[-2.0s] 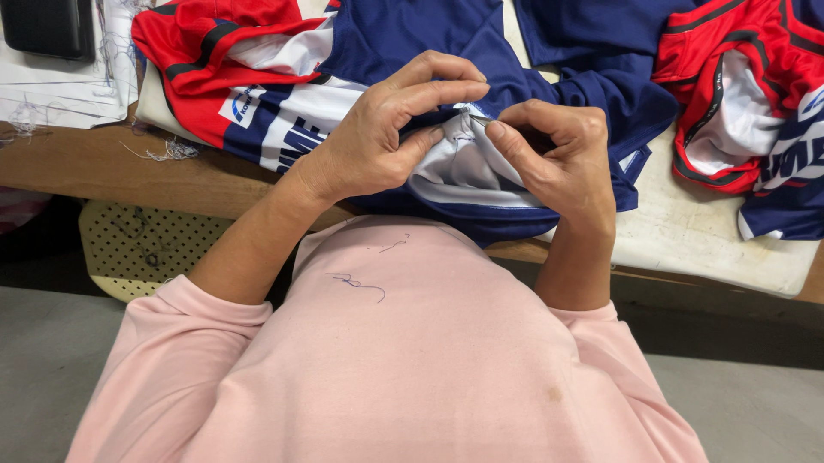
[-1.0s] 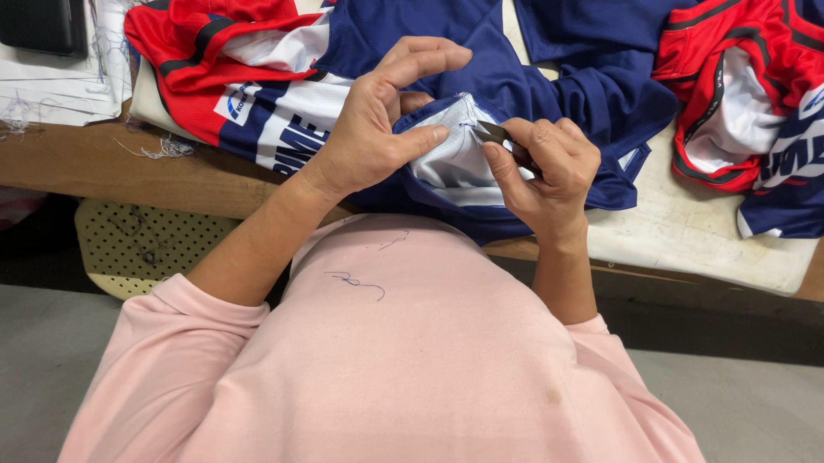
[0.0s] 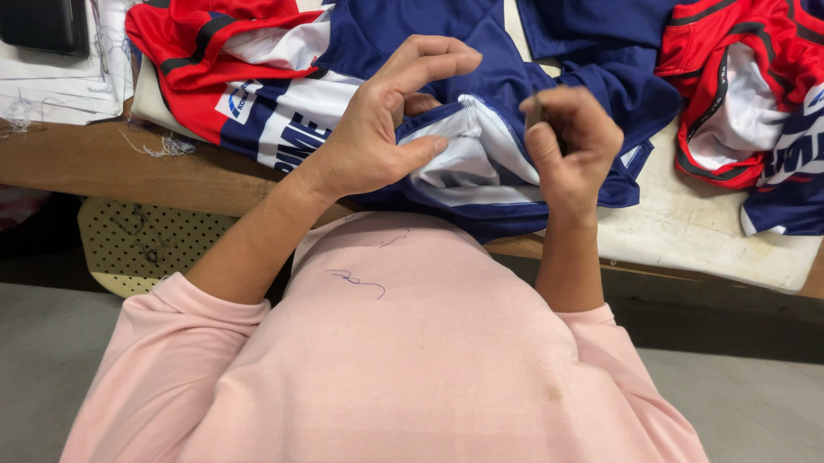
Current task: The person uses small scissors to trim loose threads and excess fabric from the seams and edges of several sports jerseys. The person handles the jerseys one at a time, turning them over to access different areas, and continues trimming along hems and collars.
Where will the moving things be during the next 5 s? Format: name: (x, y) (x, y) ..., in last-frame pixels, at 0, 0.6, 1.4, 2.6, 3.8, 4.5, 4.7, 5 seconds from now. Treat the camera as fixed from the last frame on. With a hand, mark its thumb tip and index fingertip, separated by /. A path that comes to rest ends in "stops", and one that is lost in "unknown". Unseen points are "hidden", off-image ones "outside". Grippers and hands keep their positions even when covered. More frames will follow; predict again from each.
navy, red and white sports jersey: (395, 86) (397, 86) (390, 84) (402, 97) (401, 92) (394, 92) (403, 100) (407, 105)
small metal thread snips: (543, 118) (522, 106) (523, 134) (508, 128) (508, 154) (596, 76) (588, 64) (561, 116)
left hand: (442, 140)/(476, 70) (447, 143)/(482, 63) (437, 137)/(501, 95) (435, 145)/(464, 146) (427, 149)/(486, 124) (453, 163)/(455, 147) (465, 176)/(462, 161) (470, 152)/(470, 145)
right hand: (513, 124)/(523, 113) (485, 109)/(494, 116) (496, 130)/(509, 124) (479, 117)/(491, 130) (486, 151)/(480, 151) (565, 73)/(574, 81) (558, 46)/(565, 57) (509, 110)/(516, 99)

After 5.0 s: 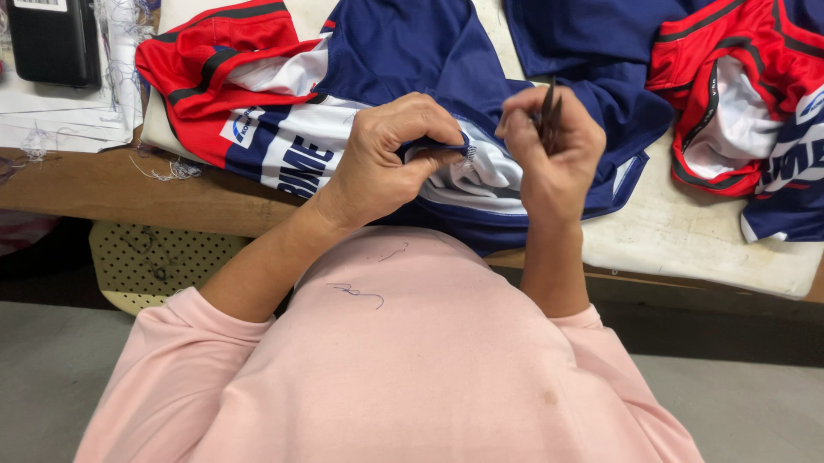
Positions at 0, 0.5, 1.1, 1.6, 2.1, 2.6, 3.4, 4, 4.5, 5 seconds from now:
navy, red and white sports jersey: (398, 113) (406, 115) (406, 111) (401, 111) (403, 112) (400, 112) (376, 94) (385, 93) (410, 111) (423, 113)
small metal thread snips: (550, 118) (537, 130) (493, 151) (492, 157) (490, 151) (554, 137) (533, 161) (436, 141) (465, 170) (503, 185)
left hand: (461, 156)/(460, 149) (464, 147)/(459, 128) (452, 136)/(451, 127) (457, 130)/(448, 126) (460, 132)/(451, 128) (397, 160)/(406, 169) (329, 153)/(326, 140) (371, 118)/(374, 111) (435, 152)/(430, 144) (454, 163)/(455, 157)
right hand: (499, 115)/(504, 103) (507, 112)/(516, 119) (480, 145)/(492, 151) (474, 151)/(491, 151) (475, 142)/(490, 148) (528, 127)/(543, 125) (499, 170)/(530, 146) (419, 138)/(428, 136) (452, 166)/(463, 162) (489, 179)/(492, 179)

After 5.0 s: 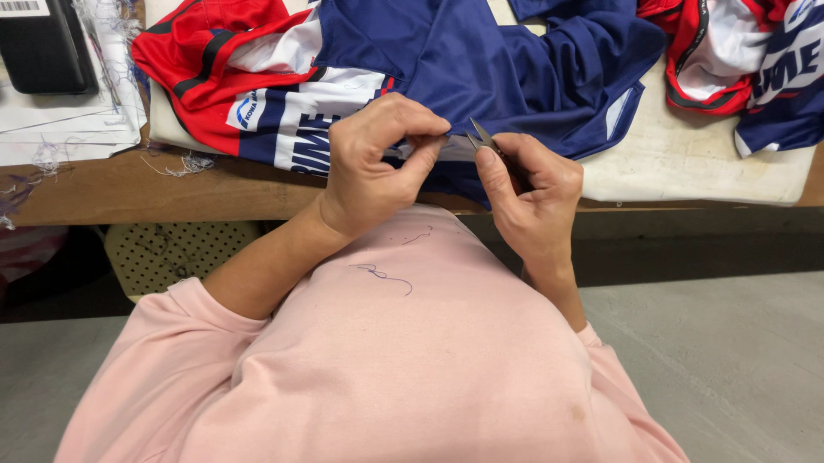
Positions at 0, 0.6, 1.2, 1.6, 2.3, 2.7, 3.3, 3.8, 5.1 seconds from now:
navy, red and white sports jersey: (399, 84) (403, 84) (410, 84) (411, 85) (414, 82) (420, 82) (400, 85) (362, 70) (371, 109)
small metal thread snips: (496, 153) (491, 163) (490, 155) (488, 157) (504, 171) (505, 168) (623, 140) (589, 106) (652, 87)
left hand: (440, 136)/(439, 129) (452, 147)/(450, 148) (452, 131)/(458, 124) (457, 138)/(464, 133) (455, 149)/(458, 146) (461, 151)/(465, 146) outside (580, 53)/(573, 51) (557, 138)/(548, 131)
right hand: (480, 148)/(484, 148) (478, 155)/(480, 163) (474, 154)/(487, 157) (472, 150)/(487, 156) (487, 167)/(490, 162) (487, 161)/(486, 157) (609, 130)/(622, 133) (575, 101)/(580, 102) (596, 95)/(602, 83)

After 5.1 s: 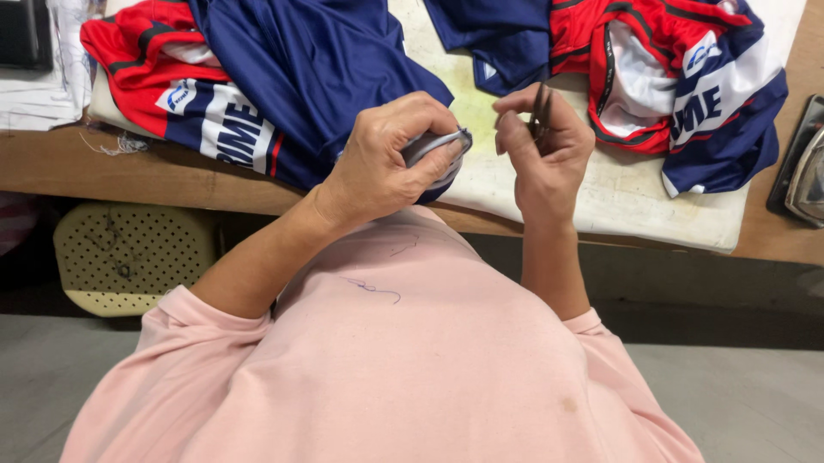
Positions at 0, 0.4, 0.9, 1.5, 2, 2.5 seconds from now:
small metal thread snips: (539, 116) (502, 116) (496, 140) (480, 157) (474, 152) (487, 124)
left hand: (458, 148)/(452, 141) (454, 150)/(453, 128) (443, 153)/(441, 135) (448, 152)/(437, 149) (445, 146)/(435, 142) (384, 162)/(386, 173)
right hand: (497, 118)/(501, 108) (470, 127)/(469, 129) (505, 133)/(483, 146) (466, 156)/(485, 156) (466, 154)/(485, 154) (460, 145)/(457, 120)

